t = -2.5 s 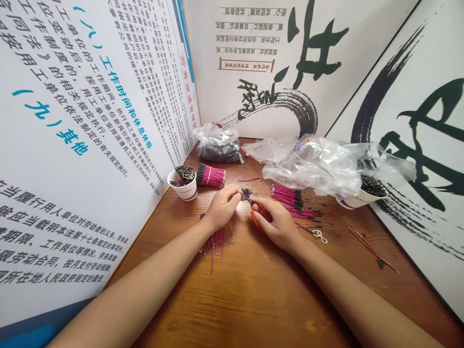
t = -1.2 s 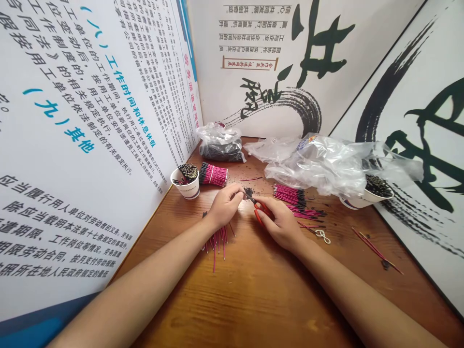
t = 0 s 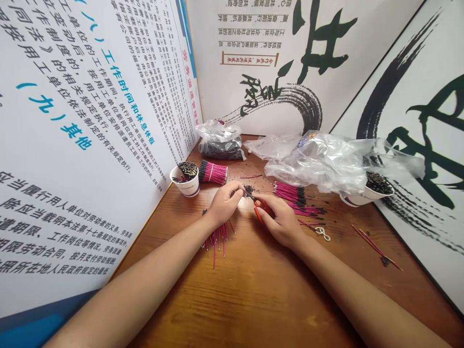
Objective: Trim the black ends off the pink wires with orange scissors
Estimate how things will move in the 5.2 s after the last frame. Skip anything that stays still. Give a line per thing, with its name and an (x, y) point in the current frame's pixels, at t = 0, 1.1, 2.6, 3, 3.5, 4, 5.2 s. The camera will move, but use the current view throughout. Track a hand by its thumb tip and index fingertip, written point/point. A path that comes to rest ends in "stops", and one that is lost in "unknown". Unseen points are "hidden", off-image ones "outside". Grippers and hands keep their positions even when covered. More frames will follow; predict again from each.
right hand: (257, 209)/(252, 198) (256, 209)/(253, 197) (257, 212)/(251, 202) (256, 212)/(251, 203) (256, 212)/(251, 204) (257, 212)/(253, 203) (269, 206)/(264, 196)

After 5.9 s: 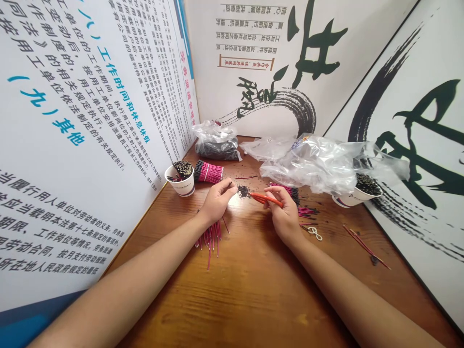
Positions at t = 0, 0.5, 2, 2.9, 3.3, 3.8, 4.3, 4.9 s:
right hand: (266, 195)/(264, 193) (270, 189)/(265, 204) (258, 199)/(253, 199) (259, 198)/(254, 201) stops

